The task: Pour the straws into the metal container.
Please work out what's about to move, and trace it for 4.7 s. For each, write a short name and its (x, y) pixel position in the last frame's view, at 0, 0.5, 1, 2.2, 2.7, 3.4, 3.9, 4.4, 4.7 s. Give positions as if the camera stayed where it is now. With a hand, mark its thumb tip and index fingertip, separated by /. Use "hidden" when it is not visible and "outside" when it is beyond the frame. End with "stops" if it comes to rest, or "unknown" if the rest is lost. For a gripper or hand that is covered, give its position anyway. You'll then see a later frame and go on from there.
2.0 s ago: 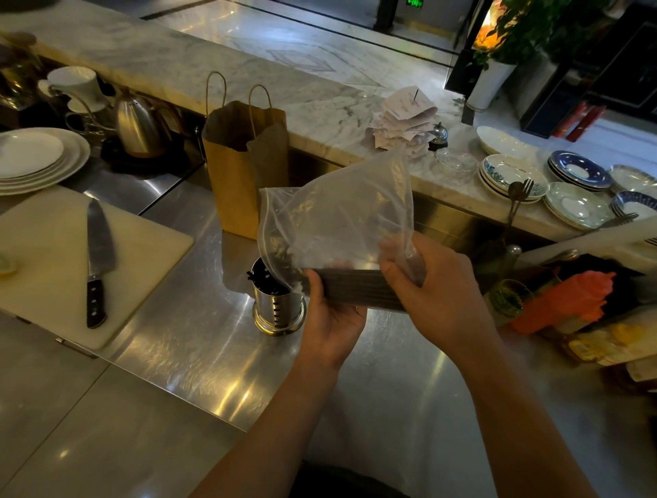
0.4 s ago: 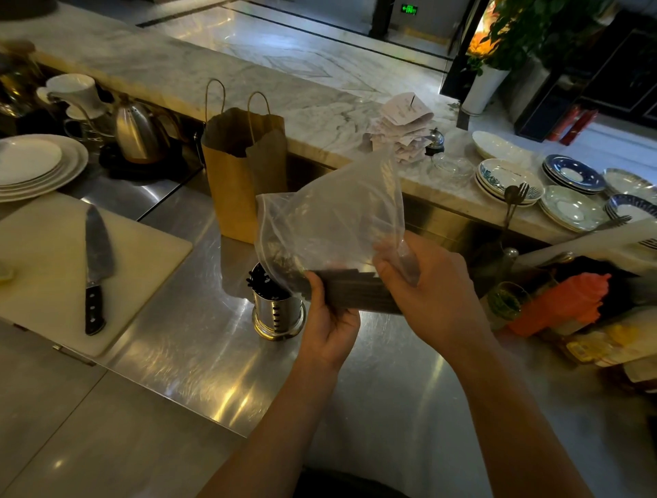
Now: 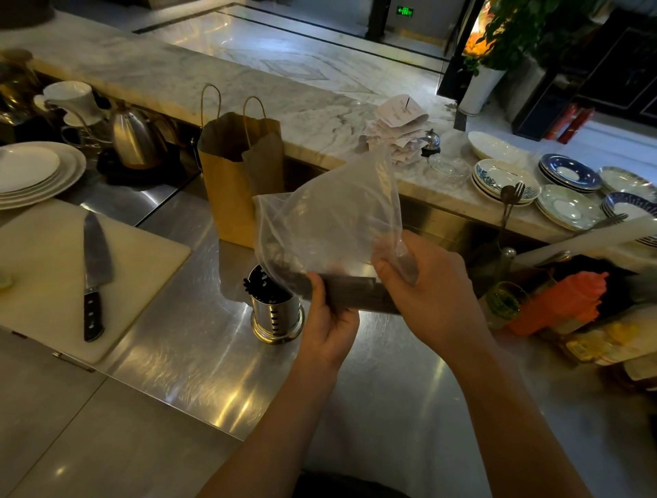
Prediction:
clear plastic zip bag: (332, 236) (340, 235) (334, 232) (302, 213) (297, 207) (293, 205) (287, 205) (285, 204) (276, 199)
bundle of black straws: (344, 291) (343, 290) (342, 288) (323, 275) (317, 267) (312, 268) (303, 268) (298, 268) (291, 262)
right hand: (376, 253)/(381, 257) (378, 251)/(381, 255) (378, 246)/(380, 248) (337, 221)/(339, 210) (336, 213)/(338, 198) (329, 211)/(329, 190) (323, 208)/(321, 187) (319, 199)/(315, 175) (310, 194)/(305, 166)

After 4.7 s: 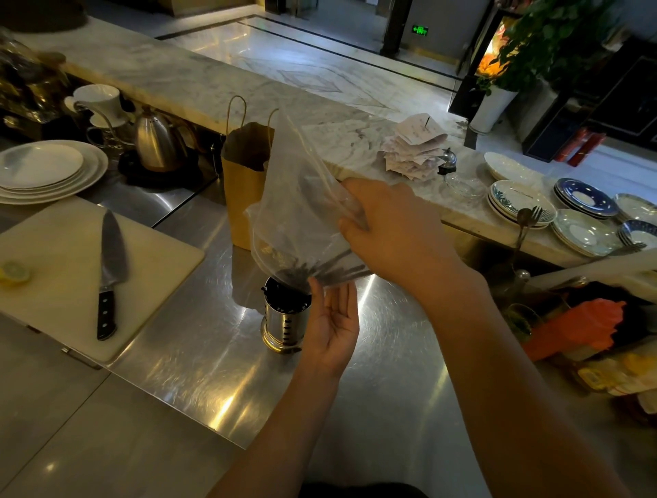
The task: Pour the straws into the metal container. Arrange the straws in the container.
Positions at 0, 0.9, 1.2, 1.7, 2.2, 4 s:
clear plastic zip bag: (303, 212) (303, 214) (303, 210) (322, 200) (361, 201) (385, 350)
bundle of black straws: (310, 273) (294, 285) (291, 287) (286, 291) stops
left hand: (327, 278)/(339, 267) (325, 282)/(333, 272) (325, 282)/(333, 272) (317, 283)/(335, 278) (308, 277)/(314, 271) (281, 330)/(267, 318)
right hand: (339, 209)/(335, 182) (339, 213)/(334, 194) (348, 210)/(342, 189) (367, 205)/(363, 184) (405, 212)/(404, 202) (396, 393)/(394, 385)

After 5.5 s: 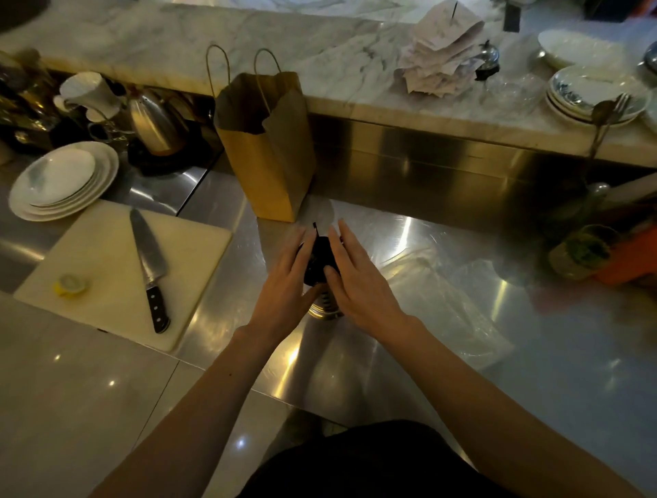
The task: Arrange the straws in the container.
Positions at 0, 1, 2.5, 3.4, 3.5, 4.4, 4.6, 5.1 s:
bundle of black straws: (319, 259) (298, 250) (295, 270) (297, 270) (297, 270) (288, 268) stops
left hand: (325, 285)/(313, 231) (315, 282)/(316, 222) (294, 265)/(296, 246) (287, 257)/(291, 245) (287, 257)/(291, 245) (287, 248)/(287, 236) (283, 237)/(280, 223) (269, 223)/(282, 218)
right hand: (327, 264)/(334, 225) (316, 265)/(372, 234) (324, 267)/(328, 256) (333, 257)/(331, 255) (336, 255)/(334, 250) (397, 238)/(396, 230) (421, 248)/(420, 244) (349, 261)/(348, 258)

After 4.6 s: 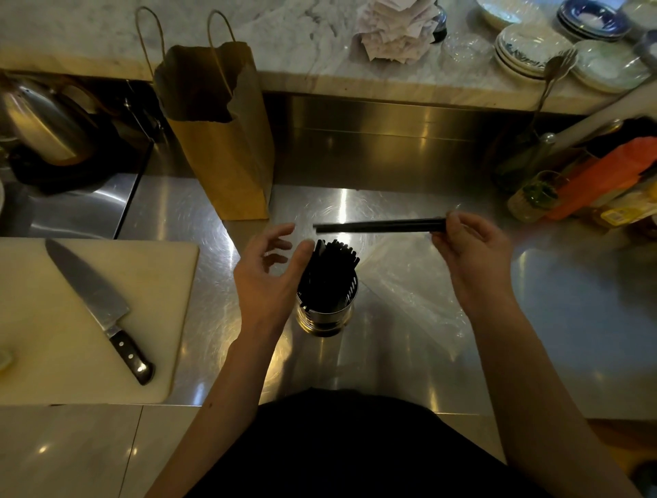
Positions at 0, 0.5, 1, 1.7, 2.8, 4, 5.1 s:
left hand: (308, 239)/(293, 224) (291, 227)/(304, 218) (334, 273)/(338, 255) (320, 258)/(323, 244) (308, 248)/(317, 241) (308, 224)/(325, 221) (340, 268)/(341, 260)
right hand: (448, 221)/(445, 217) (376, 249)/(373, 247) (343, 252)/(342, 234) (343, 243)/(340, 239) (389, 192)/(385, 189) (375, 260)/(369, 261) (334, 254)/(324, 229)

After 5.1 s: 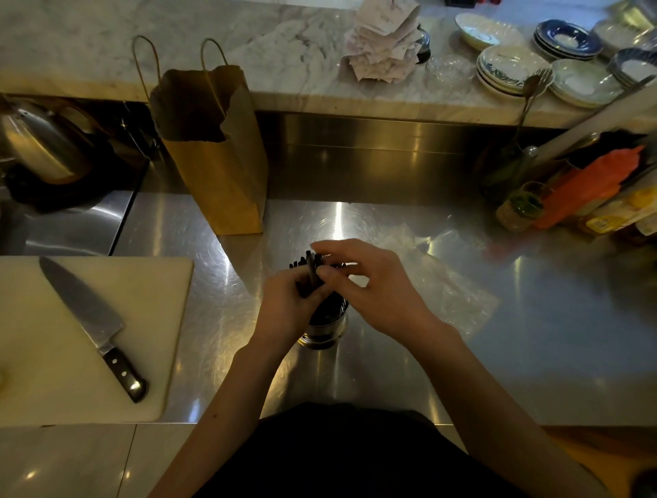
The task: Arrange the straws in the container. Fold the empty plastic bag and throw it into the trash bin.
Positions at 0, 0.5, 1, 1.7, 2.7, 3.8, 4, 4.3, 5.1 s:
clear plastic zip bag: (441, 282) (441, 282) (441, 282) (441, 282) (441, 282) (441, 282) (441, 282) (441, 282) (430, 297)
bundle of black straws: (320, 284) (317, 284) (319, 283) (317, 294) (316, 297) stops
left hand: (331, 281)/(333, 273) (331, 285)/(340, 275) (323, 291)/(288, 245) (320, 302)/(311, 275) (314, 280)/(302, 247) (414, 367)/(384, 312) (431, 364)/(408, 315) (432, 344)/(415, 300) (414, 308)/(379, 312)
right hand: (324, 268)/(314, 244) (329, 268)/(319, 255) (321, 297)/(346, 243) (328, 293)/(328, 279) (345, 267)/(347, 247) (446, 319)/(454, 269) (452, 314)/(463, 268) (458, 295)/(473, 254) (451, 278)/(448, 257)

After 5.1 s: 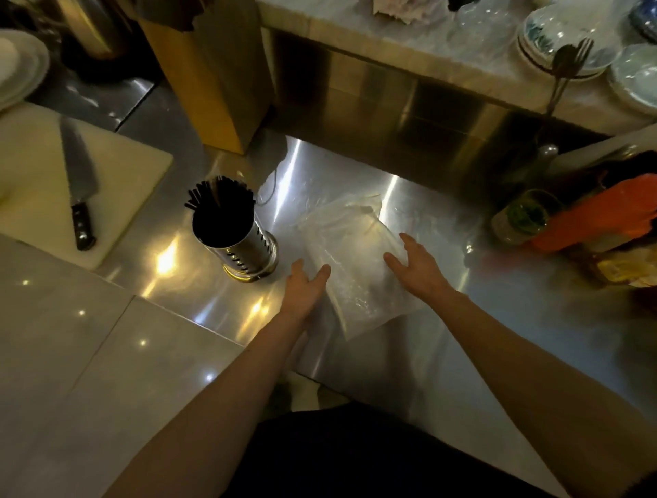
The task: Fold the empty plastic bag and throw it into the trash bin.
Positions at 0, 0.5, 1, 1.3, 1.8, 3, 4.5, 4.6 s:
clear plastic zip bag: (357, 265) (358, 275) (357, 225) (339, 194) (288, 169) (277, 180) (284, 240) (273, 241)
left hand: (329, 265)/(304, 260) (331, 271)/(328, 279) (320, 217)/(324, 209) (294, 189)/(303, 177) (235, 159)/(243, 149) (204, 185)/(218, 158) (239, 203)/(234, 146) (251, 221)/(261, 182)
right hand: (386, 254)/(401, 236) (389, 251)/(387, 258) (408, 216)/(404, 214) (402, 132)/(398, 139) (365, 107)/(366, 105) (358, 189)/(351, 165) (333, 205)/(319, 188) (319, 203)/(307, 184)

